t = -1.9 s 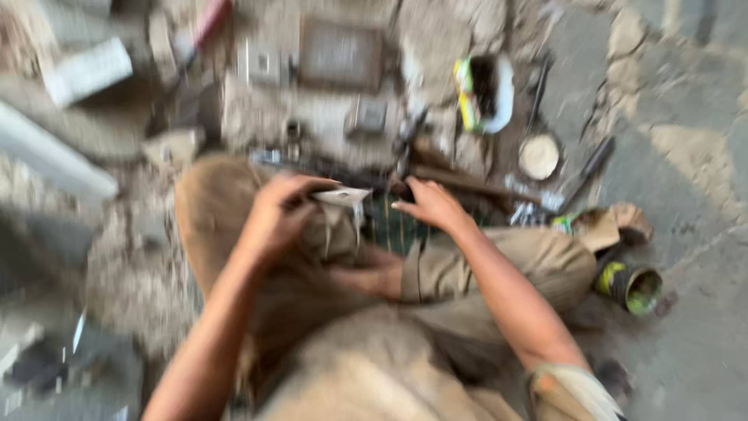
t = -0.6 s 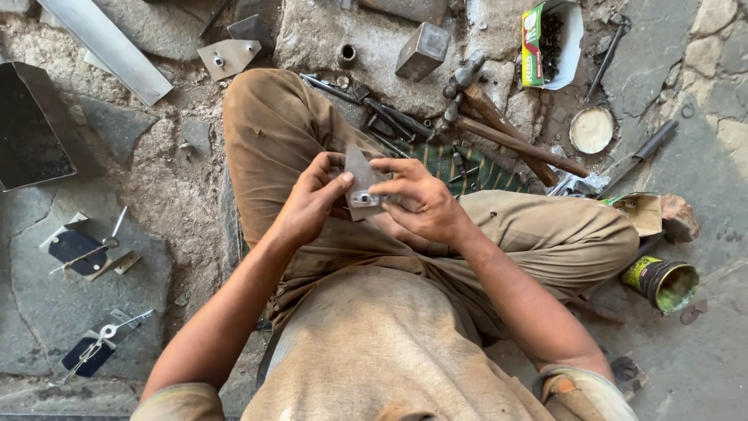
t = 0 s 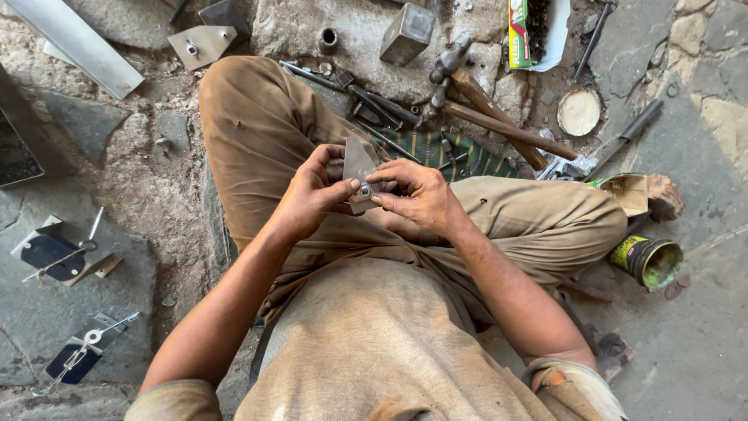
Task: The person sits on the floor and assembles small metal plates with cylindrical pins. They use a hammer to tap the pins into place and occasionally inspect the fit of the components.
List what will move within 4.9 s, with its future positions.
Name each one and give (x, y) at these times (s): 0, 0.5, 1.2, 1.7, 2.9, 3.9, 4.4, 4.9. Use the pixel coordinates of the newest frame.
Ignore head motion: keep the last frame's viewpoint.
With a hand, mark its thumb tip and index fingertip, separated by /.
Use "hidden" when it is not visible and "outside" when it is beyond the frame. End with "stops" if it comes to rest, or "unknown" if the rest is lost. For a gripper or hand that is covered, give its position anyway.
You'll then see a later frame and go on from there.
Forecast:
tapered metal plate with hole: (359, 174) (381, 176) (398, 175) (405, 175) (401, 167) (402, 177) (404, 177) (397, 172)
small metal fitting with square socket: (366, 189) (386, 191) (400, 185) (408, 191) (397, 172) (412, 191) (414, 191) (407, 187)
left hand: (357, 180)/(354, 154) (380, 182)/(377, 155) (390, 173)/(385, 158) (408, 181)/(397, 158) (393, 163)/(396, 158) (407, 185)/(394, 154) (408, 186)/(398, 156) (403, 185)/(389, 156)
right hand: (378, 202)/(372, 179) (397, 202)/(390, 183) (424, 186)/(413, 170) (423, 194)/(415, 183) (455, 176)/(441, 164) (422, 199)/(417, 182) (421, 198)/(417, 179) (588, 162)/(597, 150)

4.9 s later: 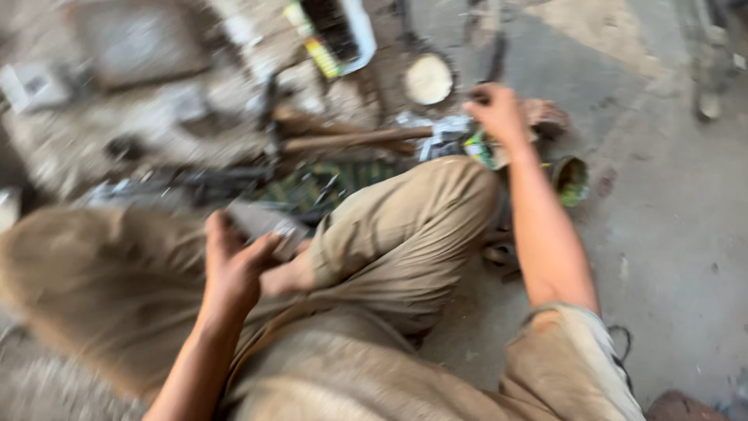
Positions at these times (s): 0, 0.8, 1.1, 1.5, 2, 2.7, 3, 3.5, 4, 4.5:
tapered metal plate with hole: (264, 225) (264, 216) (264, 216) (258, 217) (256, 218) (260, 216) (260, 216) (257, 216) (255, 215) (232, 228)
small metal fitting with square socket: (284, 233) (278, 223) (278, 224) (271, 225) (271, 225) (274, 222) (275, 223) (272, 223) (272, 221) (248, 232)
small applicator stick: hidden (453, 101) (444, 83) (437, 76) (443, 81) (457, 85) (458, 80) (451, 82) (458, 62) (255, 220)
left hand: (276, 234)/(250, 213) (270, 221)/(240, 203) (270, 221)/(241, 203) (263, 221)/(233, 203) (263, 221)/(233, 205) (266, 219)/(236, 202) (266, 219)/(237, 202) (263, 221)/(234, 204) (262, 222)/(235, 200) (239, 237)/(211, 213)
right hand: (469, 105)/(472, 90) (449, 102)/(452, 97) (447, 85)/(449, 83) (442, 79)/(447, 78) (446, 80)/(450, 83) (464, 83)/(468, 83) (463, 81)/(464, 78) (455, 82)/(457, 76) (452, 53)/(451, 51) (262, 215)/(257, 208)

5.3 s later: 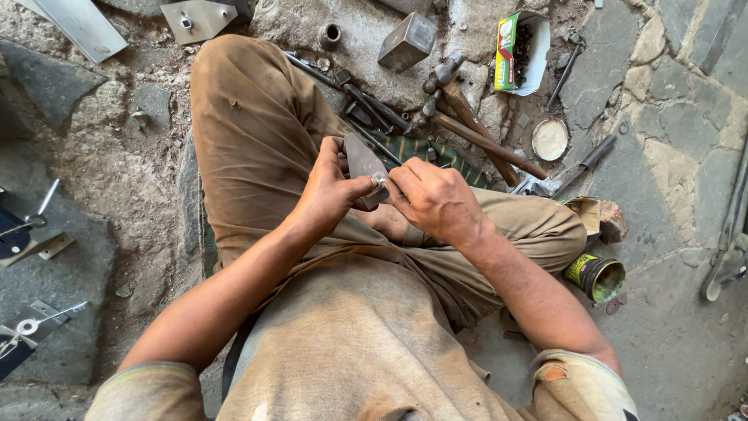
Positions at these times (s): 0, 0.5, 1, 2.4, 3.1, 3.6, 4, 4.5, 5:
tapered metal plate with hole: (363, 167) (366, 165) (365, 167) (358, 186) (382, 173) (364, 165) (392, 173) (456, 165) (428, 171)
small metal fitting with square socket: (378, 180) (381, 181) (381, 180) (339, 201) (363, 191) (364, 187) (392, 187) (424, 187) (424, 187)
small applicator stick: (385, 180) (380, 190) hidden (580, 178) hidden hidden hidden hidden hidden
left hand: (373, 179)/(356, 149) (374, 177)/(358, 148) (372, 178)/(359, 151) (362, 192)/(350, 169) (380, 186)/(373, 159) (351, 165)/(351, 149) (381, 162)/(385, 148) (407, 116)/(404, 51) (406, 160)/(405, 144)
right hand: (387, 188)/(395, 181) (387, 200)/(389, 188) (383, 199)/(382, 187) (577, 177)/(584, 171) (409, 203)/(405, 175) (392, 193)/(390, 174) (419, 147)/(417, 125) (485, 154)/(482, 146) (443, 152)/(440, 141)

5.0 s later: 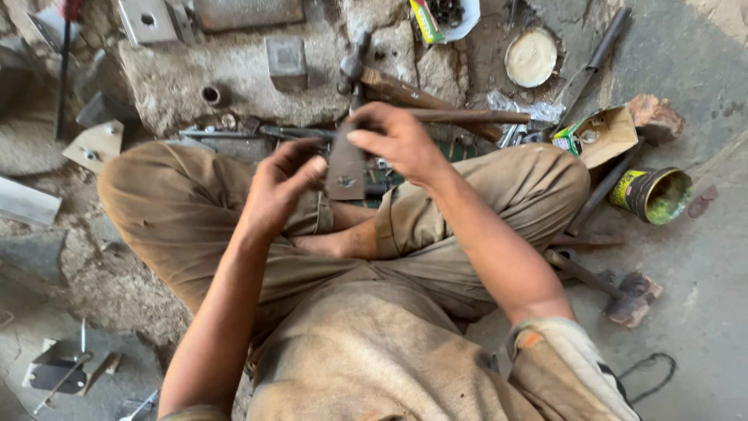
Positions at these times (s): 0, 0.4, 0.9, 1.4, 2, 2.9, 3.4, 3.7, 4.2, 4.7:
tapered metal plate with hole: (347, 164) (264, 174) (263, 164) (272, 167) (269, 168) (275, 169) (275, 168) (280, 168) stops
small metal fitting with square socket: (382, 164) (382, 164) (382, 146) (312, 173) (276, 181) (286, 183) (288, 182) (292, 182) stops
left hand: (318, 163)/(316, 144) (254, 169)/(257, 161) (248, 161)/(257, 149) (256, 162)/(268, 152) (260, 164)/(274, 154) (264, 169)/(276, 157) (271, 180)/(278, 156) (273, 180)/(282, 155) stops
right hand: (351, 138)/(346, 126) (382, 160)/(378, 145) (387, 155)/(388, 141) (323, 168)/(311, 162) (290, 193)/(279, 169) (295, 188)/(285, 170) (298, 187)/(286, 170) (302, 186)/(293, 171) (305, 188)/(294, 171) (299, 187)/(288, 172)

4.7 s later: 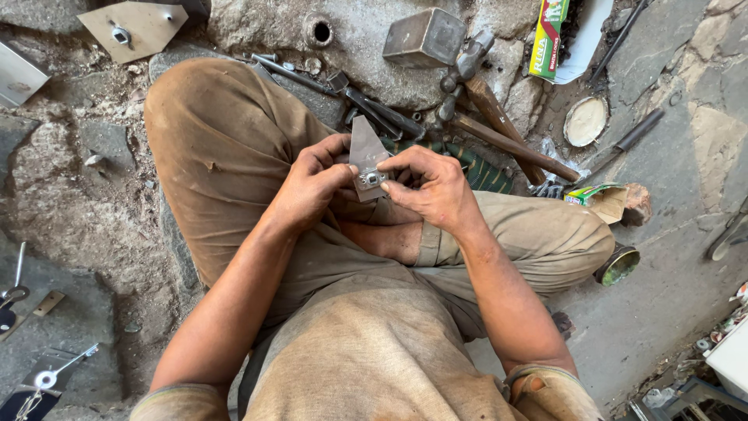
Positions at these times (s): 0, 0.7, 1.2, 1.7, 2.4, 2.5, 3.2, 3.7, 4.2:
tapered metal plate with hole: (368, 158) (366, 159) (366, 161) (341, 181) (387, 181) (383, 174) (371, 166) stops
small metal fitting with square socket: (373, 178) (377, 177) (377, 179) (349, 194) (394, 190) (390, 186) (386, 177) stops
small applicator stick: hidden hidden hidden hidden hidden hidden (409, 199) (405, 194) (392, 199)
left hand: (354, 167)/(370, 141) (370, 174)/(370, 143) (370, 174)/(365, 140) (341, 191)/(336, 165) (394, 184)/(385, 157) (384, 183)/(371, 148) (379, 178)/(370, 145) (379, 173)/(372, 139) (380, 171)/(373, 137)
right hand: (385, 186)/(382, 166) (384, 187)/(381, 169) (384, 189)/(376, 167) (569, 170)/(580, 163) (577, 158)/(576, 159) (599, 153)/(603, 151) (417, 206)/(426, 209) (409, 202)/(424, 203) (399, 212)/(400, 199)

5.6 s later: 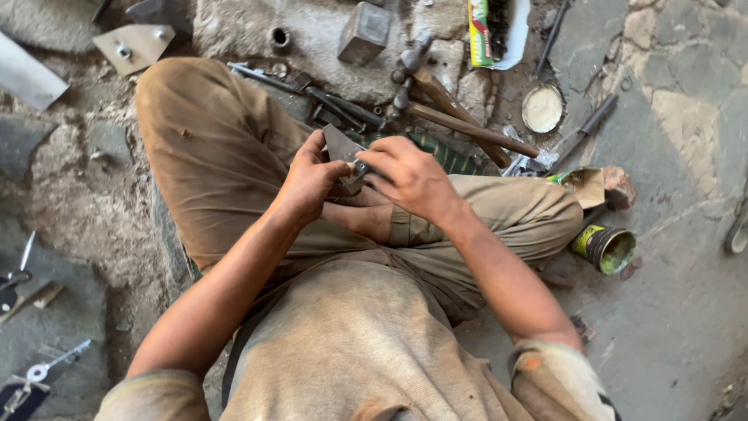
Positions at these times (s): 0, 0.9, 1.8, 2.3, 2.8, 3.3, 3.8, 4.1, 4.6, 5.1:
tapered metal plate with hole: (344, 154) (359, 184) (454, 138) (457, 135) (460, 136) (469, 123) (472, 107) (453, 79) (377, 34) (431, 80)
rectangular steel block: (363, 33) (363, 33) (367, 42) (328, 56) stops
short metal tube: (279, 40) (279, 40) (279, 40) (303, 40) (382, 39) (349, 50) (349, 50) (349, 50) (349, 50) outside
thin steel rod: (347, 148) (347, 148) (347, 148) (347, 148) (347, 148) (347, 148) (360, 143) outside outside outside
left hand: (347, 166)/(344, 137) (354, 170)/(366, 160) (382, 33)/outside (308, 57)/(300, 28) (385, 68)/(376, 12) (332, 90)/(331, 84) (359, 155)/(359, 149) (238, 15)/(245, 15) outside (293, 30)/(260, 1)
right hand: (373, 181)/(365, 157) (377, 157)/(372, 134) (483, 143)/(483, 138) (484, 140)/(481, 138) (486, 142)/(485, 141) (489, 138)/(489, 134) (490, 133)/(497, 126) (469, 109)/(474, 95) (398, 62)/(400, 50) (443, 108)/(446, 100)

